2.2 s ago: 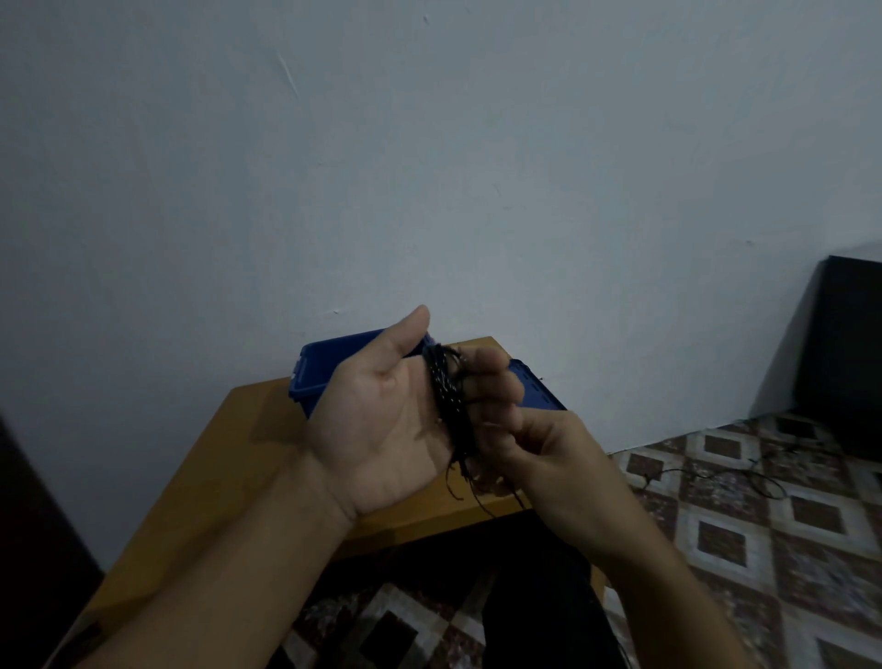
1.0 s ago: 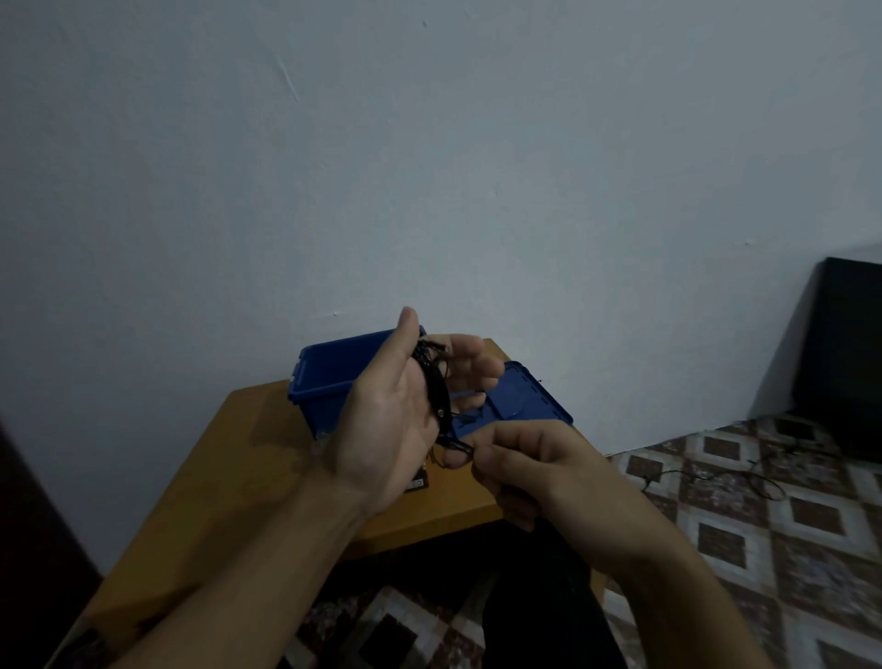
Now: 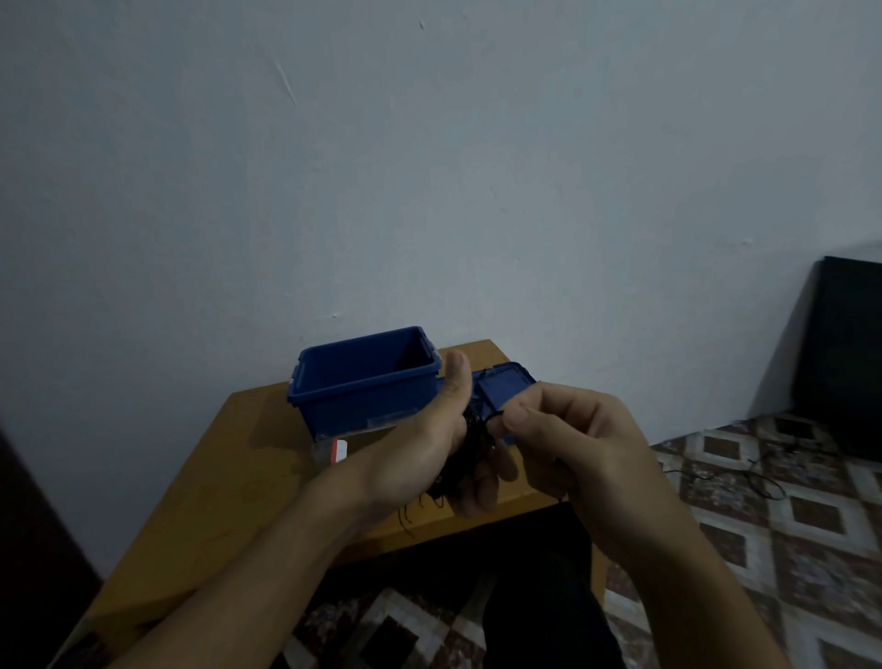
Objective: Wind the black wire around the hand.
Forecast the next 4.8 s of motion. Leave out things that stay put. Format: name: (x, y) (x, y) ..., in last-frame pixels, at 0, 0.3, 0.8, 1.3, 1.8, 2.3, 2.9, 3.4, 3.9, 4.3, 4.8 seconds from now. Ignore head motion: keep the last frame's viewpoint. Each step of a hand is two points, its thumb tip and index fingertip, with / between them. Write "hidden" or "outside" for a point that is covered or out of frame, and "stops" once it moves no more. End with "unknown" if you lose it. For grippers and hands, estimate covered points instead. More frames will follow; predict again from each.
black string light wire: (463, 452) (463, 465) (467, 448) (450, 414) (446, 392) (425, 389) (423, 388) (451, 431) (457, 448) (456, 447) (445, 401)
left hand: (468, 353)/(513, 485) (483, 353)/(521, 487) (490, 358)/(461, 485) (459, 333)/(455, 443) (422, 312)/(490, 335) (412, 324)/(457, 325) (392, 313)/(436, 328) (437, 340)/(518, 423) (467, 353)/(500, 493) (477, 355)/(443, 481) (430, 311)/(497, 414)
right hand: (504, 411)/(501, 442) (512, 414)/(506, 439) (516, 406)/(510, 430) (490, 421)/(479, 445) (476, 446)/(461, 461) (468, 456)/(458, 475) (483, 429)/(484, 466) (506, 413)/(511, 438) (506, 405)/(505, 435) (495, 407)/(496, 435) (480, 428)/(471, 450)

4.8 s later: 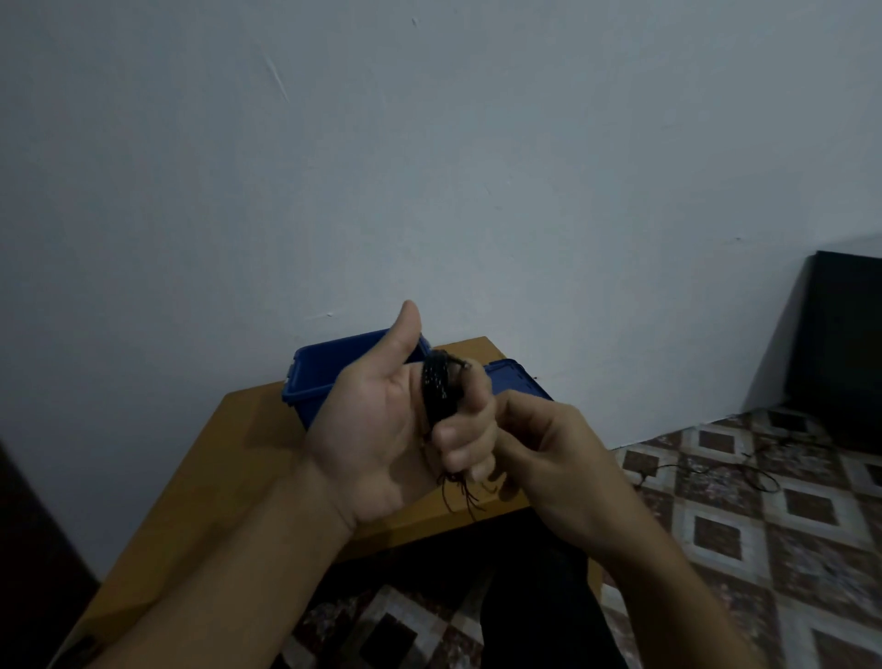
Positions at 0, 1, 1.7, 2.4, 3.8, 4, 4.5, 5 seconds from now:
black string light wire: (440, 397) (428, 372) (432, 378) (452, 443) (448, 455) (452, 436) (451, 404) (436, 382)
left hand: (424, 307)/(491, 410) (373, 285)/(471, 321) (392, 299)/(491, 346) (454, 340)/(471, 440) (467, 372)/(492, 437) (476, 337)/(507, 498) (444, 309)/(538, 369) (421, 308)/(497, 317)
right hand: (474, 424)/(466, 446) (473, 450)/(434, 443) (471, 430)/(481, 481) (468, 425)/(476, 486) (512, 401)/(498, 421) (509, 401)/(497, 415) (472, 442)/(468, 471) (467, 461)/(453, 463)

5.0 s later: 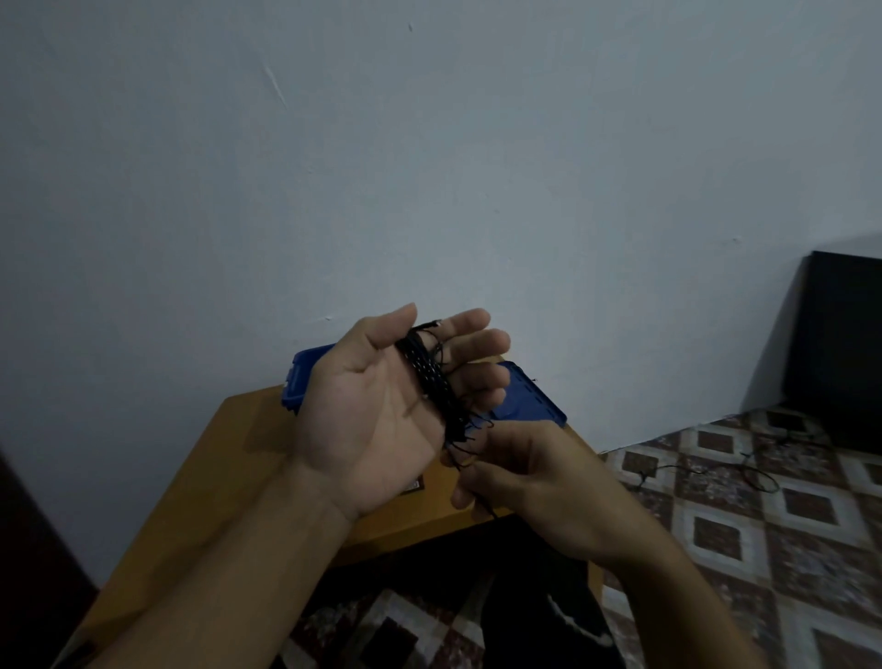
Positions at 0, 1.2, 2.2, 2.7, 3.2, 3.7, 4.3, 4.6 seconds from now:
black string light wire: (434, 385) (438, 385) (461, 433) (464, 466) (450, 455) (432, 415) (434, 395) (441, 392)
left hand: (419, 312)/(494, 320) (360, 289)/(451, 327) (453, 340)/(527, 427) (487, 355)/(535, 518) (474, 354)/(490, 537) (422, 322)/(487, 471) (397, 305)/(519, 393) (375, 294)/(513, 342)
right hand: (466, 464)/(452, 466) (491, 403)/(535, 450) (519, 384)/(512, 417) (515, 390)/(503, 408) (499, 404)/(495, 422) (489, 427)/(474, 443) (485, 425)/(479, 447) (482, 431)/(477, 445)

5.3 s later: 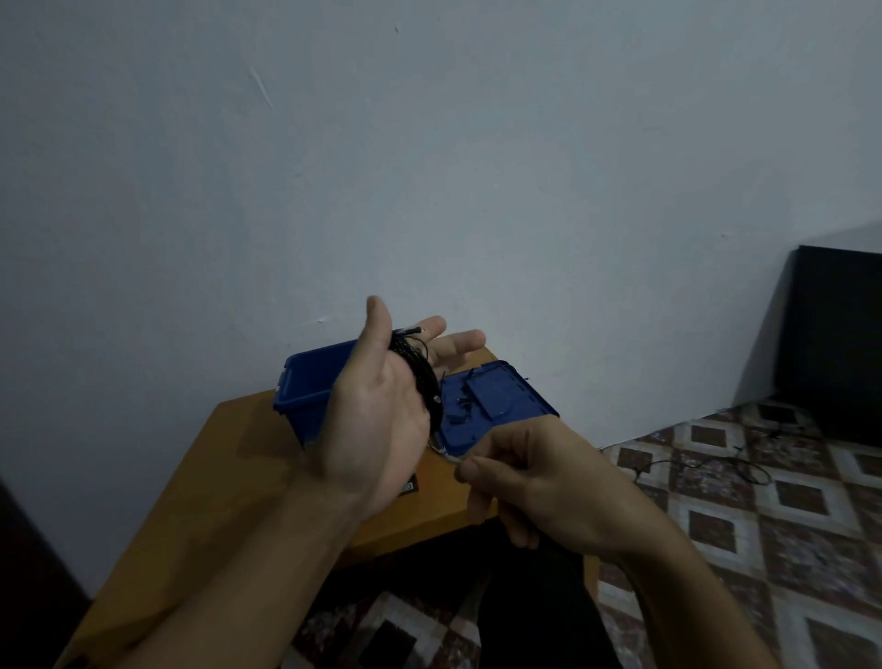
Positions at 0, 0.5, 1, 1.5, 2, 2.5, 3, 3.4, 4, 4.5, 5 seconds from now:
black string light wire: (426, 383) (428, 398) (444, 403) (459, 419) (446, 435) (442, 458) (437, 443) (441, 435) (443, 413) (423, 445) (392, 469)
left hand: (374, 298)/(446, 316) (428, 337)/(478, 347) unknown
right hand: (460, 459)/(470, 493) (488, 440)/(475, 445) (494, 410)/(493, 405) (487, 409)/(499, 411) (488, 447)/(447, 395) (472, 464)/(442, 419) (454, 468)/(440, 432) (458, 458)/(442, 436) (464, 449)/(447, 437) (436, 447)/(438, 456) (393, 472)/(393, 461)

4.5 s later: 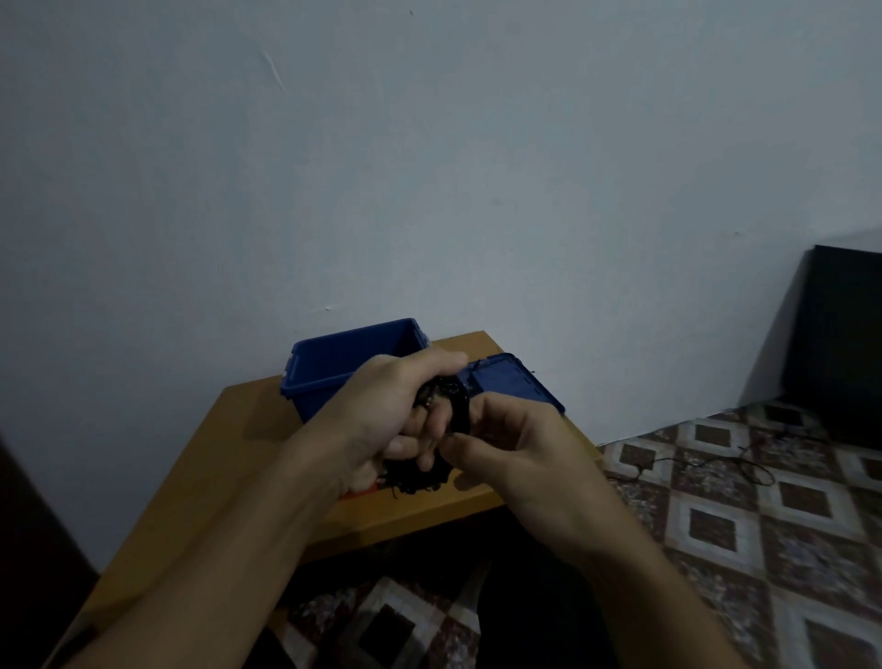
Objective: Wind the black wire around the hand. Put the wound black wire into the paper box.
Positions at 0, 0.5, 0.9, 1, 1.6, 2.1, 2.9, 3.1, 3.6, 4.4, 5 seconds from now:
black string light wire: (431, 432) (398, 456) (384, 450) (375, 448) (344, 386) (356, 401) (348, 434) (348, 438) (353, 439) (356, 443) (349, 429)
left hand: (467, 354)/(440, 423) (410, 345)/(423, 391) (352, 436)/(399, 395) (346, 432)/(397, 401) (327, 375)/(335, 341) (337, 411)/(346, 408) (332, 431)/(316, 424) (331, 429)/(310, 404) (342, 431)/(350, 435) (352, 455)/(359, 467) (314, 412)/(325, 414)
right hand: (445, 434)/(446, 444) (401, 458)/(401, 447) (405, 429)/(390, 442) (398, 426)/(385, 440) (360, 374)/(361, 384) (373, 401)/(374, 409) (376, 428)/(378, 417) (367, 431)/(374, 425) (362, 427)/(374, 433) (389, 435)/(374, 442) (390, 424)/(377, 428)

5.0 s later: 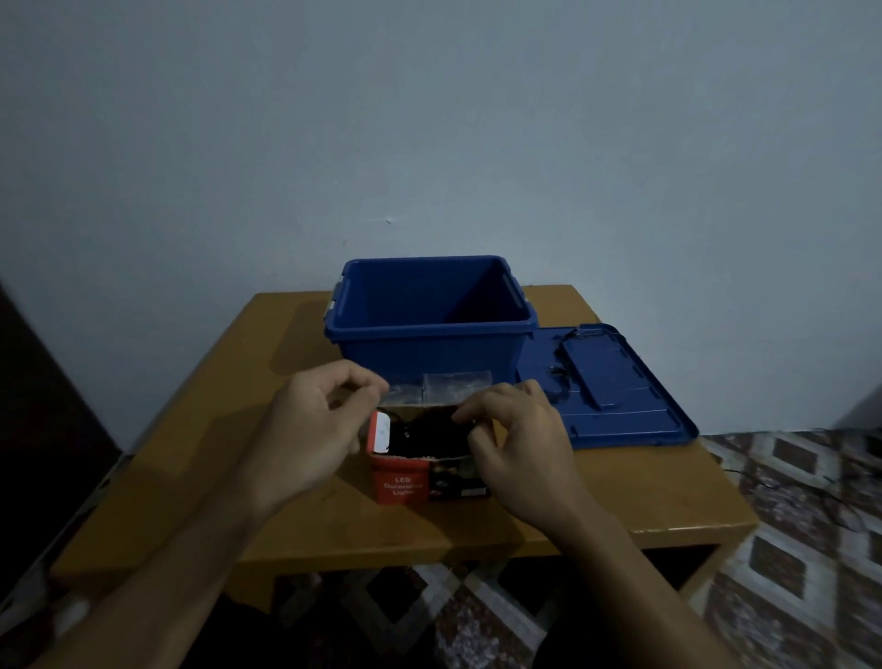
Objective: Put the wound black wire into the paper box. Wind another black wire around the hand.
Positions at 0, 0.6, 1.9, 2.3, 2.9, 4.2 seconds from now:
black string light wire: (562, 374) (603, 323) (671, 279) (743, 295) (739, 446) (621, 543)
left hand: (373, 382)/(389, 388) (589, 344)/(586, 354) (646, 317)/(645, 323) (659, 337)/(687, 325) (610, 506)/(655, 469) unknown
right hand: (476, 418)/(455, 418) (627, 361)/(605, 359) (691, 300)/(685, 304) (770, 325)/(742, 278) (835, 499)/(751, 530) (691, 626)/(620, 542)

